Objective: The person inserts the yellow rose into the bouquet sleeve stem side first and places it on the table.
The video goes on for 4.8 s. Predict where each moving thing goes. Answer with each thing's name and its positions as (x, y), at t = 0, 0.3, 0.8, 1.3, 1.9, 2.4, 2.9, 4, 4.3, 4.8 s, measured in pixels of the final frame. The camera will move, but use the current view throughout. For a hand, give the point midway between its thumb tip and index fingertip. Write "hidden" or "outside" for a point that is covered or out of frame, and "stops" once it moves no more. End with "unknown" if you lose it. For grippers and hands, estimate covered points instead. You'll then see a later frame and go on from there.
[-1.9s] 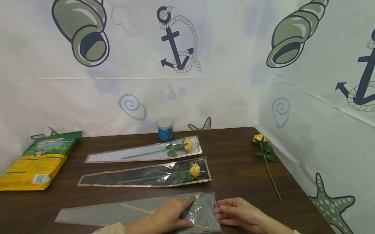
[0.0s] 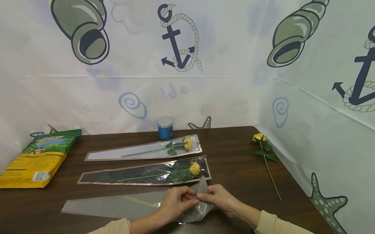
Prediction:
yellow rose with stem: (265, 161) (265, 161) (265, 161) (265, 161) (265, 161) (265, 161) (267, 161) (252, 156) (253, 147) (252, 152)
right hand: (193, 197) (196, 196) (203, 188) (203, 191) (206, 191) (215, 182) (262, 165) (247, 163) (239, 153) (234, 158)

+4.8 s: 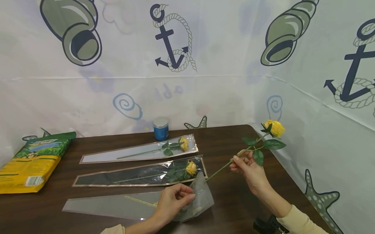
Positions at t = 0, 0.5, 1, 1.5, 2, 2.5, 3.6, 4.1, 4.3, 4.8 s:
yellow rose with stem: (246, 150) (242, 159) (234, 166) (220, 173) (221, 173) (217, 179) (205, 185) (198, 187) stops
left hand: (189, 194) (190, 190) (191, 187) (190, 186) (190, 187) (192, 185) (191, 185) (192, 183) (192, 185) (193, 188)
right hand: (230, 156) (223, 165) (217, 172) (215, 168) (218, 167) (210, 175) (215, 170) (210, 174) (213, 170) (223, 162)

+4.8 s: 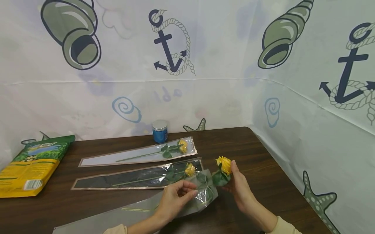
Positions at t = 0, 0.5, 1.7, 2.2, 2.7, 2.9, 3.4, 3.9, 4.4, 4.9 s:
translucent grey bouquet sleeve: (139, 215) (140, 213) (140, 214) (140, 213) (142, 215) (145, 217) (146, 221) (147, 223) (146, 220) (141, 220)
yellow rose with stem: (197, 189) (192, 192) (185, 198) (185, 198) (183, 199) (182, 200) (183, 205) (181, 211) stops
left hand: (192, 190) (191, 186) (193, 187) (195, 188) (193, 185) (193, 186) (186, 200) (188, 203) (187, 205) (185, 205)
right hand: (221, 164) (215, 170) (211, 177) (211, 179) (204, 184) (203, 185) (204, 188) (199, 196) (202, 203) (206, 207)

